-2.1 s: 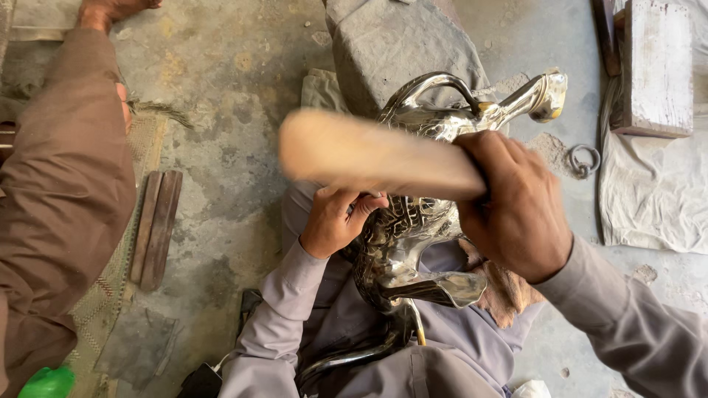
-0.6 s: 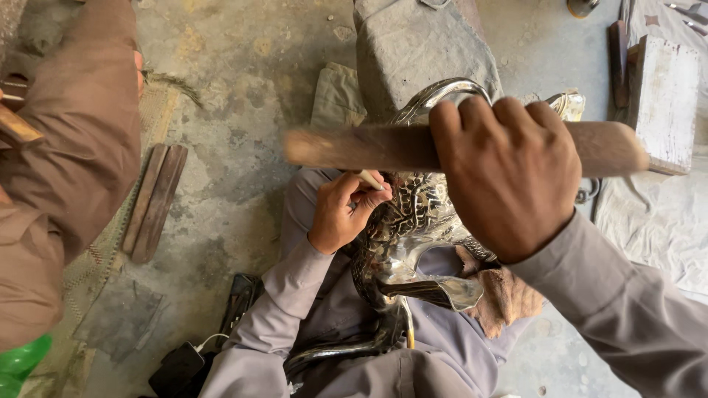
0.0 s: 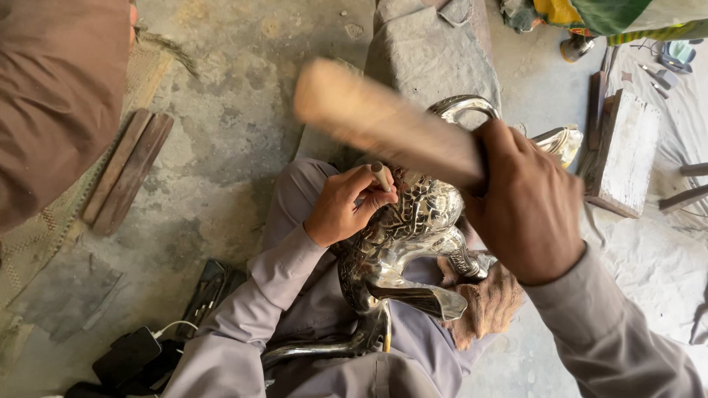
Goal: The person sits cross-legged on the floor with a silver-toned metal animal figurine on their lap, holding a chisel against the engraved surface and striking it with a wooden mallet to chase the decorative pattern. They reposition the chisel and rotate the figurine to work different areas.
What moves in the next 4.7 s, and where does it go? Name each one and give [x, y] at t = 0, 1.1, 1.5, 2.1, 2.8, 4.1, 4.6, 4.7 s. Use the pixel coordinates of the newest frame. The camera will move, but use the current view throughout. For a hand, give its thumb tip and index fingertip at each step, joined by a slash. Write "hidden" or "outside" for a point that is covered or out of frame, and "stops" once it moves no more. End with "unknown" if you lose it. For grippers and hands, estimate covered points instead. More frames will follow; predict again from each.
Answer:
wooden mallet stick: [431, 144] [456, 166] [468, 168] [438, 126] [505, 92] [538, 185] [555, 189] [558, 191]
small steel chisel: [384, 179] [382, 180] [386, 185] [383, 180] [383, 177] [411, 190] [415, 188] [416, 187]
left hand: [395, 197]/[385, 189] [391, 197]/[382, 187] [392, 197]/[386, 185] [392, 194]/[384, 186] [393, 192]/[384, 183] [413, 207]/[416, 184] stops
right hand: [476, 173]/[485, 147] [483, 171]/[481, 153] [485, 157]/[483, 149] [458, 166]/[476, 140] [442, 161]/[458, 148] [553, 190]/[553, 159] [565, 210]/[581, 165] [570, 209]/[587, 164]

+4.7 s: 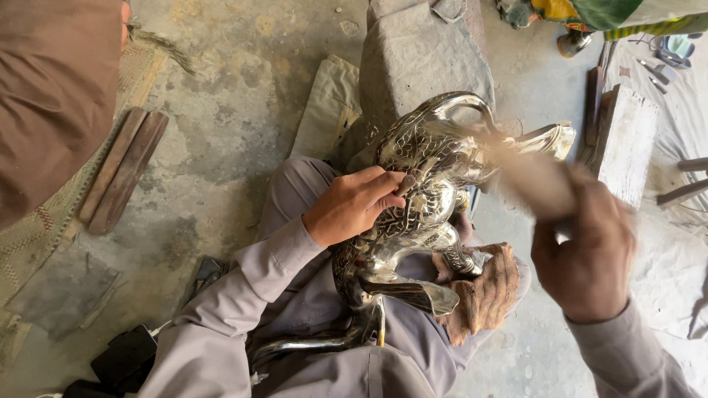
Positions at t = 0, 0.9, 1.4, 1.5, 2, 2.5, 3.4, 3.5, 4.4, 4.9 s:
wooden mallet stick: [544, 188] [590, 164] [547, 211] [584, 198] [536, 196] [532, 177] [511, 134] [563, 105] [467, 147] [481, 143]
small steel chisel: [406, 185] [411, 183] [408, 186] [412, 185] [398, 174] [395, 173] [392, 168] stops
left hand: [404, 201]/[407, 179] [405, 200]/[414, 174] [406, 200]/[415, 175] [406, 199]/[415, 175] [403, 191]/[403, 171] [402, 187]/[397, 171] [396, 185]/[393, 170] stops
right hand: [557, 206]/[571, 161] [546, 204]/[577, 166] [559, 199]/[560, 183] [541, 214]/[548, 186] [545, 208]/[544, 164] [547, 163]/[541, 140] [510, 172]/[542, 135] [482, 167]/[500, 163] [500, 172]/[501, 135] [489, 171]/[502, 148]

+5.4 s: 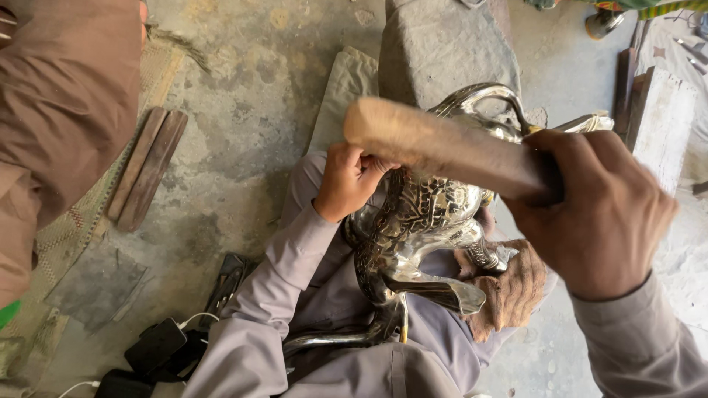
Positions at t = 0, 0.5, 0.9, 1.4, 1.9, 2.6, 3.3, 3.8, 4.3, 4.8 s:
wooden mallet stick: [487, 163] [505, 83] [487, 124] [470, 124] [441, 95] [446, 61] [394, 102] [395, 100] [418, 98] [438, 115]
small steel chisel: [405, 155] [396, 148] [394, 152] [391, 151] [383, 145] [375, 135] [372, 147] [368, 138] [372, 141] [371, 161]
left hand: [402, 156]/[393, 149] [409, 168]/[399, 160] [407, 166]/[397, 160] [405, 164]/[397, 153] [399, 162]/[394, 149] [388, 159]/[378, 144] [382, 164]/[371, 141] [380, 160]/[369, 147] [383, 162]/[375, 148] [378, 174]/[378, 157]
right hand: [514, 162]/[540, 144] [497, 136]/[530, 70] [503, 108]/[495, 97] [491, 111]/[491, 105] [493, 114]/[486, 88] [506, 108]/[483, 72] [440, 97]/[403, 79] [437, 116]/[421, 95] [467, 121]/[442, 89] [471, 129]/[464, 102]

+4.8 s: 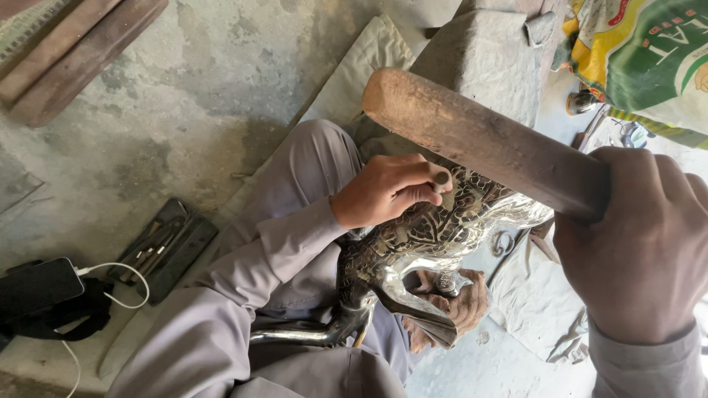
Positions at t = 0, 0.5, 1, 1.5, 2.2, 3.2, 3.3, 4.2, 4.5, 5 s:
wooden mallet stick: [553, 175] [515, 271] [569, 240] [587, 131] [564, 126] [531, 148] [527, 183] [545, 154] [534, 140] [533, 159]
small steel chisel: [440, 182] [362, 152] [421, 154] [433, 150] [438, 159] [442, 180] [443, 186] [444, 174] stops
left hand: [442, 199]/[452, 183] [378, 167]/[373, 153] [429, 182]/[428, 162] [447, 180]/[442, 157] [451, 184]/[445, 166] [444, 201]/[446, 187] [446, 203]/[447, 187] [445, 197]/[445, 180] [445, 197]/[446, 178] [444, 196]/[442, 185]
right hand: [580, 204]/[600, 181] [528, 258]/[546, 256] [603, 273]/[613, 250] [600, 192]/[626, 157] [594, 108]/[582, 105] [547, 197]/[575, 164] [568, 199]/[568, 178] [576, 182]/[582, 143] [574, 175]/[580, 145] [576, 170]/[577, 148]

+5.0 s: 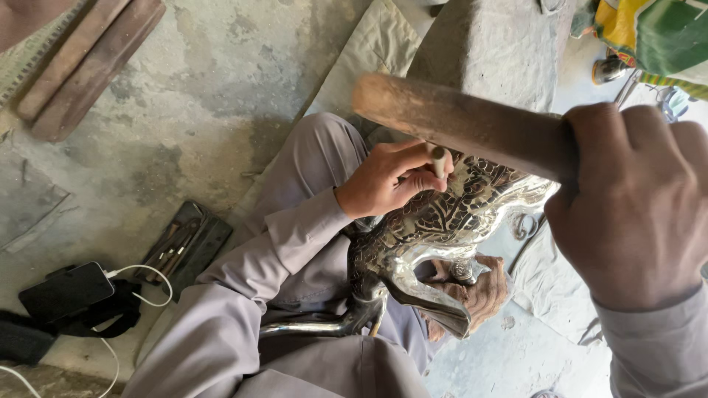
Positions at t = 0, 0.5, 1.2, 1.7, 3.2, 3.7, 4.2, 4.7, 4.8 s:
wooden mallet stick: [537, 144] [603, 97] [530, 134] [534, 138] [554, 84] [549, 168] [551, 296] [555, 312] [557, 314]
small steel chisel: [439, 164] [441, 161] [444, 161] [445, 162] [444, 149] [441, 163] [279, 194] [299, 278] [300, 276]
brown rag: [479, 294] [479, 294] [479, 294] [479, 294] [479, 294] [479, 294] [481, 303] [479, 309] [474, 308]
left hand: [446, 187]/[444, 175] [445, 187]/[441, 171] [450, 183]/[448, 165] [450, 182]/[452, 161] [451, 172]/[446, 160] [449, 176]/[444, 166] [299, 202]/[292, 187] [301, 276]/[311, 263] [295, 272]/[309, 261]
right hand: [586, 152]/[585, 129] [538, 162]/[584, 107] [568, 149]/[569, 105] [580, 138]/[571, 121] [562, 145]/[580, 106] [605, 205]/[598, 179] [518, 292]/[522, 293] [531, 302]/[526, 301] [532, 305]/[527, 304]

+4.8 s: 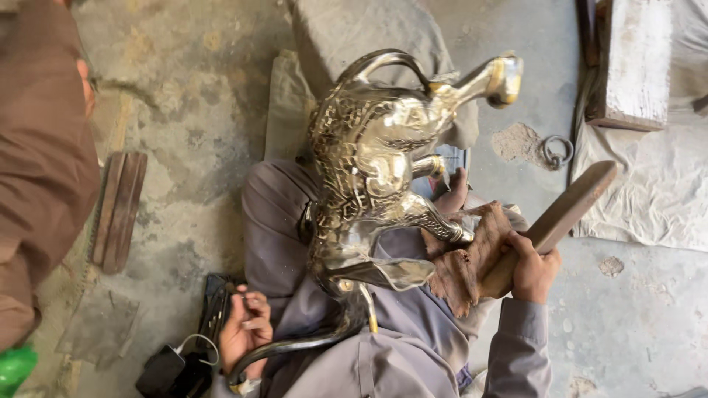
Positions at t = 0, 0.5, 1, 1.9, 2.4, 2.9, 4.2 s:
wooden mallet stick: [551, 227] [556, 233] [478, 205] [525, 220] [520, 166] [565, 119] [543, 107]
small steel chisel: [237, 291] [236, 304] [198, 302] [332, 150] [399, 135] [402, 139] [396, 140]
silver engraved elephant figurine: [363, 182] [361, 174] [361, 165] [365, 173] stops
brown rag: [470, 261] [473, 270] [459, 281] [472, 255] stops
left hand: [231, 289]/[241, 276] [235, 295]/[242, 282] [206, 290]/[208, 280] [344, 165]/[335, 137] [420, 142]/[410, 117] [420, 142]/[409, 126] [409, 144]/[401, 122]
right hand: [516, 230]/[516, 232] [510, 252]/[515, 251] [452, 241]/[473, 231] [495, 247]/[520, 235] [529, 185]/[544, 155] [566, 117]/[558, 92] [563, 119]/[552, 79]

